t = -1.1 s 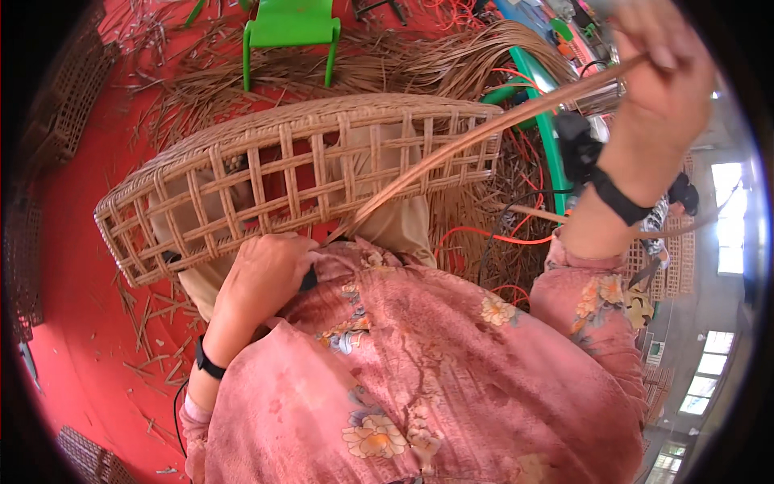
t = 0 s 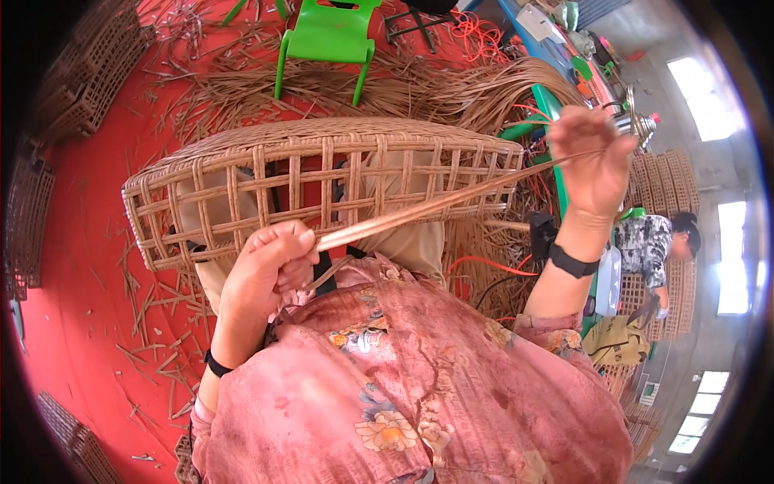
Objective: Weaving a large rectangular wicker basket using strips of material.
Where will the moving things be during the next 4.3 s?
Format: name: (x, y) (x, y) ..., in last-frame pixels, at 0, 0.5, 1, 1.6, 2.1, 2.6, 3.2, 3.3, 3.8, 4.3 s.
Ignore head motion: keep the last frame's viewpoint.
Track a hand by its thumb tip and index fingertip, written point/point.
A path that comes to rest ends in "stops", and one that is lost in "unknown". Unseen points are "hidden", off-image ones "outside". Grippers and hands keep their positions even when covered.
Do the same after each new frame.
large rectangular wicker basket: (324, 184) (324, 184) (324, 184) (324, 184) (324, 184) (313, 168) (329, 163) (329, 170) (336, 182) (340, 183)
long tan weaving strip: (447, 201) (451, 213) (506, 248) (331, 271) (318, 268) (313, 233) (489, 185) (491, 192) hidden hidden
left hand: (305, 231)/(306, 254) (299, 273)/(294, 272) (338, 279)/(342, 261) (282, 235)/(305, 225) (292, 271)/(284, 229) (212, 232)/(226, 180) (242, 226)/(259, 178) (245, 235)/(258, 190) (297, 180)/(293, 172) (310, 165)/(299, 169)
right hand: (638, 148)/(594, 116) (708, 130)/(693, 110) (604, 92)/(546, 79) (376, 272)/(370, 246) (373, 254)/(361, 265) (300, 215)/(292, 220) (323, 131)/(314, 132) (324, 147)/(317, 142) (320, 181)/(309, 172) (336, 191)/(311, 173)

